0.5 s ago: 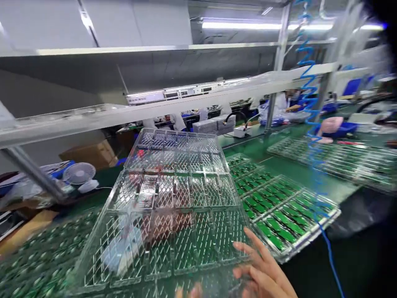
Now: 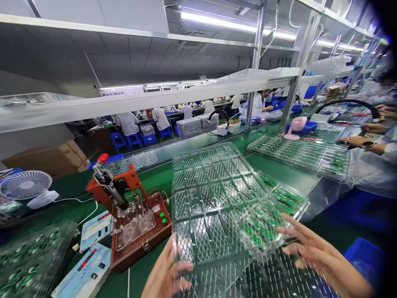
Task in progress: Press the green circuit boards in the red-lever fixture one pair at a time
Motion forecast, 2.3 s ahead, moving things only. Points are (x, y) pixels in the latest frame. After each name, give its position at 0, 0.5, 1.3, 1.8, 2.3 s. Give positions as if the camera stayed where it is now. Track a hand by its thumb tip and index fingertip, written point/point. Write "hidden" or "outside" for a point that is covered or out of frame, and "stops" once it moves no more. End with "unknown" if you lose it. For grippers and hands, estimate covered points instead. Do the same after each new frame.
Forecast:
clear plastic tray: (223, 217) (253, 195) (251, 196) (246, 191) (246, 191)
left hand: (169, 249)/(171, 235) (227, 215)/(208, 198) (234, 218)/(214, 205) unknown
right hand: (295, 239)/(282, 215) (282, 176)/(278, 174) (281, 182)/(276, 179) (290, 238)/(285, 220) unknown

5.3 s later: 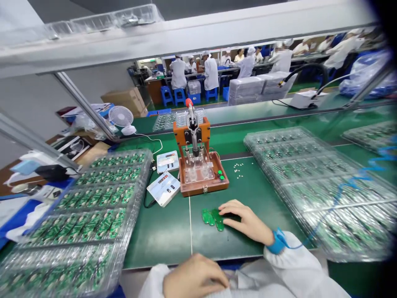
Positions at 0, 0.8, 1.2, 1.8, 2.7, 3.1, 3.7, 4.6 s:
red-handled fixture lever: (189, 104) (189, 104) (189, 104) (189, 104) (186, 103) (191, 138) (195, 139) (198, 139)
green circuit board: (216, 214) (210, 173) (205, 174) (204, 173) (202, 170) (202, 170) hidden hidden
green circuit board: (206, 216) (204, 216) (201, 209) (193, 177) stops
left hand: (227, 289)/(227, 297) (203, 222)/(206, 217) (200, 215)/(202, 211) (192, 178)/(194, 176) (211, 207)/(215, 202) (211, 205)/(215, 202) (184, 184)/(187, 185) (173, 191)/(169, 164)
right hand: (221, 221)/(219, 216) (208, 179)/(208, 174) (203, 178)/(203, 173) (205, 177)/(203, 175) (187, 98)/(175, 86) (200, 156)/(185, 145) (200, 160)/(190, 149) (199, 160)/(191, 147)

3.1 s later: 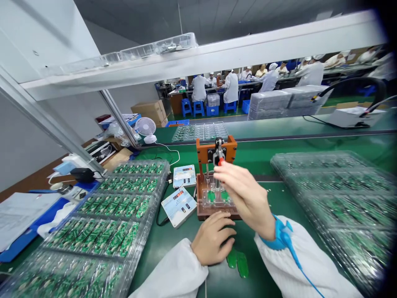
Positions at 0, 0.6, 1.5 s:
left hand: (232, 240)/(237, 236) (202, 207)/(205, 209) (187, 210)/(186, 178)

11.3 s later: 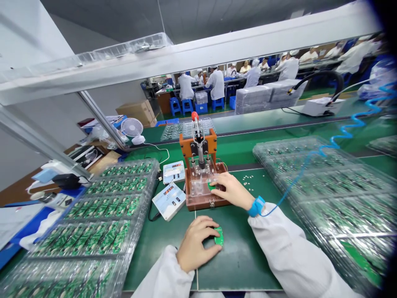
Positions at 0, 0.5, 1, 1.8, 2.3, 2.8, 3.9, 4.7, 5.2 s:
red-handled fixture lever: (195, 117) (195, 117) (195, 117) (194, 135) (198, 154) (200, 153) stops
green circuit board: (218, 236) (199, 188) stops
left hand: (218, 245)/(220, 238) (200, 190)/(200, 187) (203, 206)/(205, 201) (224, 229)/(229, 219) (226, 229)/(230, 220) (204, 211)/(211, 210) (176, 203)/(174, 175) (172, 207)/(174, 177) (175, 203)/(175, 189)
right hand: (212, 190)/(210, 187) (212, 190)/(211, 187) (226, 168)/(220, 165) (198, 133)/(182, 116) (206, 173)/(192, 163) (206, 173)/(196, 163) stops

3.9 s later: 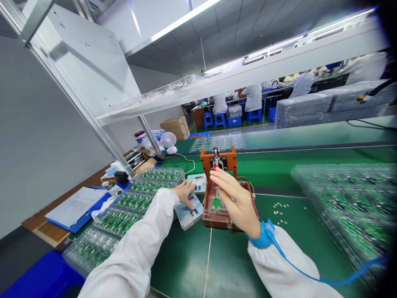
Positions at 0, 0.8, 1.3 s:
left hand: (194, 214)/(197, 186) (190, 217)/(196, 188) (193, 213)/(195, 200)

